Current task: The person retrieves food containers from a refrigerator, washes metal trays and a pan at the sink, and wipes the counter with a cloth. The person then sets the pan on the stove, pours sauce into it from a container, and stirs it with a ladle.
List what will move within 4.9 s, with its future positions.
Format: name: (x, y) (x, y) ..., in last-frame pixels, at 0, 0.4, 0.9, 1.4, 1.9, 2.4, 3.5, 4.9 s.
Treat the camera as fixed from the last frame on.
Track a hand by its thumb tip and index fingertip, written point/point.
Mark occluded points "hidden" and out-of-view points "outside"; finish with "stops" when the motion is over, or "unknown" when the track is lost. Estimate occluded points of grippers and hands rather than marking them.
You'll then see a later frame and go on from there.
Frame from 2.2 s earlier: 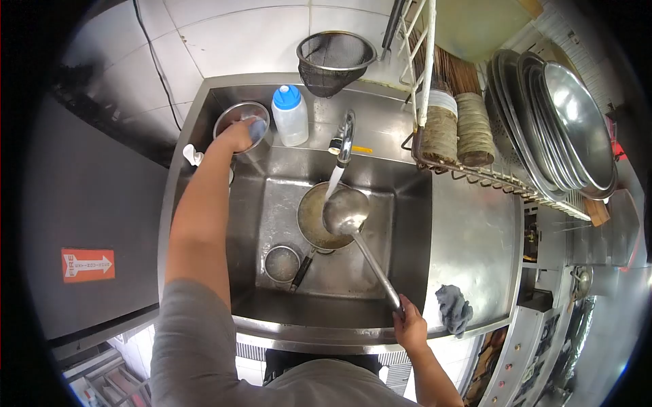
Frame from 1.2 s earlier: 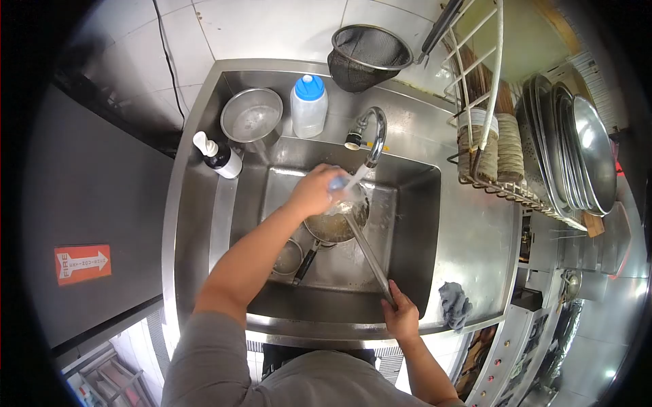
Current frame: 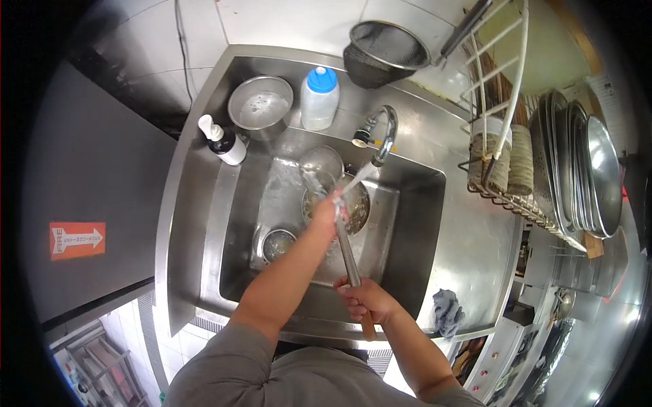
long steel ladle with wooden grip: (343, 236) (332, 186) (347, 242) (364, 261) (387, 232) (404, 231) (476, 268) (476, 268)
blue sponge: (339, 207) (337, 206) (213, 281) stops
small steel pot: (278, 245) (278, 245) (278, 245) (278, 245) (278, 245) (279, 246) (327, 193) (599, 157)
shallow steel bowl: (604, 175) (604, 175) (604, 175) (604, 175) (604, 175) (604, 175) (604, 175) (590, 157)
left hand: (341, 191)/(345, 198) (339, 180)/(346, 187) (229, 291)/(206, 268) (339, 197)/(338, 199) (334, 182)/(339, 177) (282, 228)/(268, 216) (321, 186)/(314, 186) (597, 174)/(590, 133)
right hand: (345, 283)/(342, 284) (351, 173)/(340, 179) (362, 269)/(349, 260) (365, 308)/(365, 284) (358, 199)/(349, 196) (398, 241)/(403, 233) (347, 191)/(351, 183) (615, 198)/(616, 186)

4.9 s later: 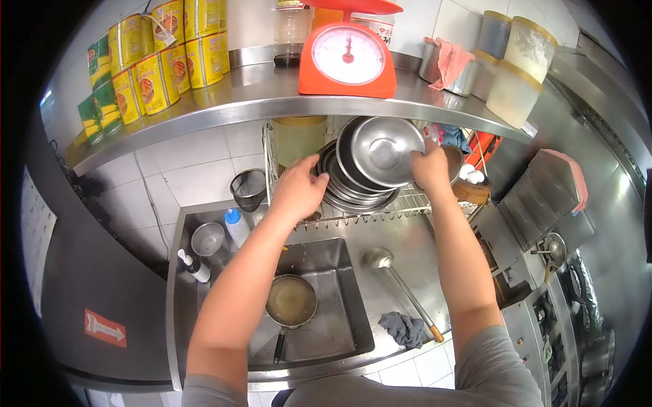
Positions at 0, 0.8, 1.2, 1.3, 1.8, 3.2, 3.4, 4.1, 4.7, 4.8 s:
small steel pot: (351, 155) (384, 319) (380, 319) (380, 320) (385, 329) hidden hidden hidden hidden hidden
shallow steel bowl: (387, 151) (394, 308) (389, 314) (389, 315) (395, 316) hidden hidden hidden hidden hidden
stack of steel bowls: (344, 179) (370, 168) (363, 160) (360, 157) (377, 286) outside outside hidden hidden hidden
left hand: (324, 173)/(316, 158) (377, 194)/(347, 158) (364, 177)/(355, 169) (359, 166)/(353, 161) (369, 315)/(372, 314) outside unknown
right hand: (416, 152)/(418, 143) (413, 298)/(415, 301) (406, 300)/(407, 301) (404, 304)/(405, 304) (410, 301)/(412, 300) (227, 353)/(238, 347) outside/(163, 399) unknown

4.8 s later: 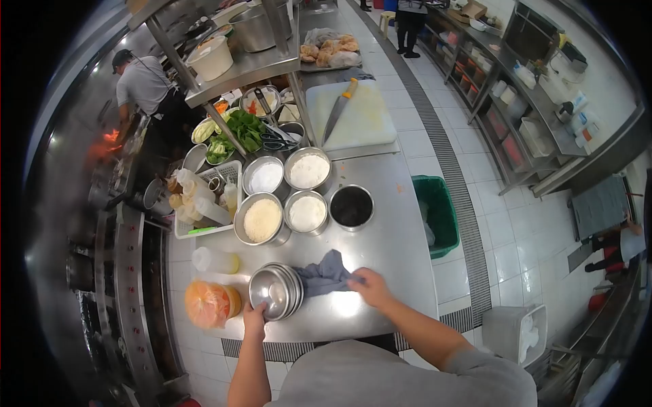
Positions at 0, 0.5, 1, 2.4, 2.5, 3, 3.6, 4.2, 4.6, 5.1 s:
stack of steel bowls: (275, 291) (275, 303) (274, 309) (279, 292) (283, 276) (360, 158) (347, 146) (353, 159) (360, 154) (360, 154)
blue-grey cloth: (326, 275) (405, 179) (372, 167) (370, 165) (381, 164) (400, 197) (381, 163) (392, 185) (395, 231) (337, 275)
left hand: (264, 299)/(260, 293) (262, 310)/(258, 306) (262, 314)/(258, 309) (265, 297)/(260, 286) (267, 278)/(261, 267) (343, 161)/(338, 160) (339, 157)/(336, 157) (338, 166)/(328, 163) (359, 162)/(332, 148) (269, 331)/(266, 323)
right hand: (349, 281)/(351, 276) (400, 139)/(396, 137) (344, 193)/(335, 180) (366, 167)/(358, 154) (376, 166)/(372, 153) (397, 190)/(394, 180) (359, 166)/(356, 155) (401, 198)/(399, 187) (384, 240)/(384, 222) (323, 297)/(316, 273)

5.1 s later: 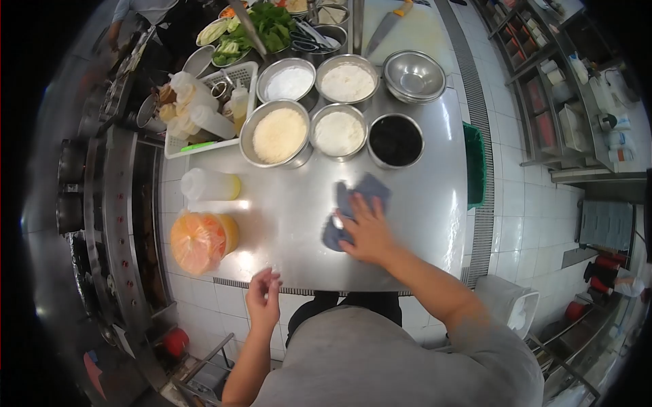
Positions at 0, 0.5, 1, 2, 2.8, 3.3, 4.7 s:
blue-grey cloth: (354, 211) (329, 257) (447, 249) (512, 344) (573, 352) (565, 299) (568, 182)
left hand: (274, 279)/(270, 267) (235, 283)/(235, 272) (225, 265)/(230, 254) (496, 332)/(506, 327) (580, 309)/(579, 311) (562, 255)/(561, 256) (553, 179)/(551, 175)
right hand: (344, 240)/(339, 209) (326, 275)/(327, 244) (450, 252)/(473, 235) (518, 345)/(529, 334) (584, 342)/(586, 328) (577, 297)/(578, 288) (574, 202)/(573, 190)

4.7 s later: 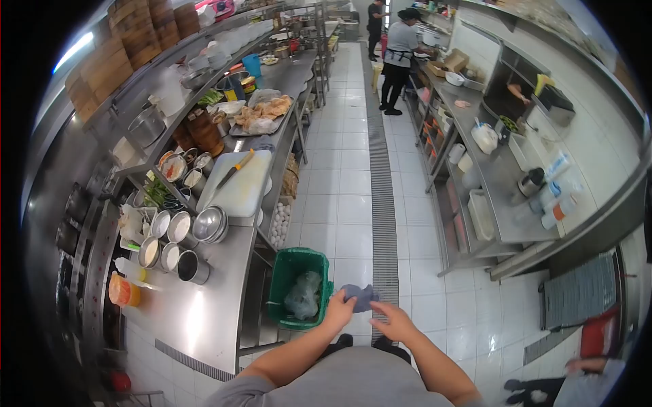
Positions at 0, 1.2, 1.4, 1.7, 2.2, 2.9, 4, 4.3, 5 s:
blue-grey cloth: (359, 297) (235, 251) stops
dark grey cloth: hidden (260, 148) (260, 148) (260, 148) (228, 143) (275, 66) (274, 74) (286, 65) (290, 80)
left hand: (354, 296)/(355, 291) (256, 236)/(236, 239) (282, 196)/(268, 192) (288, 138)/(276, 135) (238, 145)/(231, 146) (267, 67)/(265, 68) (288, 86)/(282, 87) stops
right hand: (371, 319)/(369, 306) (450, 209)/(450, 212) (440, 199)/(441, 201) (405, 159)/(404, 160) (375, 143)/(377, 144) (292, 71)/(285, 68) (271, 76)/(268, 74) (283, 65)/(282, 62) (294, 79)/(286, 80)

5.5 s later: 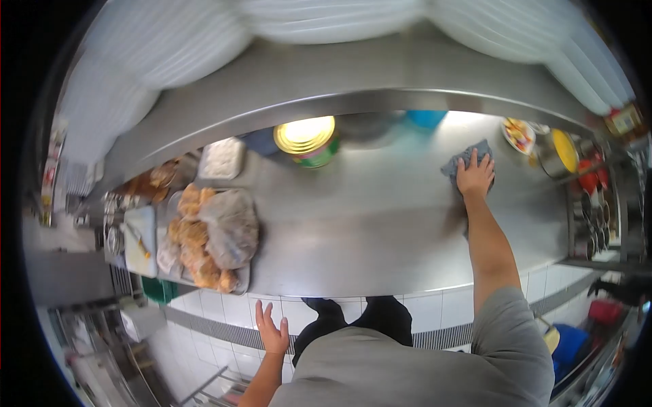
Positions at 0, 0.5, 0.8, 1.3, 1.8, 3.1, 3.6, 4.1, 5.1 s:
dark grey cloth: (469, 168) (266, 248) (233, 318) (140, 275) (150, 215) (139, 294) (113, 308) (103, 317) (114, 285)
left hand: (282, 318)/(269, 303) (246, 345)/(238, 338) (223, 336)/(211, 323) (143, 315)/(137, 308) (159, 315)/(157, 311) (151, 295)/(147, 287) (121, 312)/(119, 307) (100, 325)/(94, 316) (125, 330)/(124, 329)
right hand: (458, 158)/(472, 147) (262, 249)/(259, 230) (248, 309)/(244, 301) (134, 247)/(138, 246) (156, 223)/(154, 211) (145, 286)/(145, 279) (100, 286)/(105, 287) (107, 296)/(109, 296) (107, 266)/(108, 261)

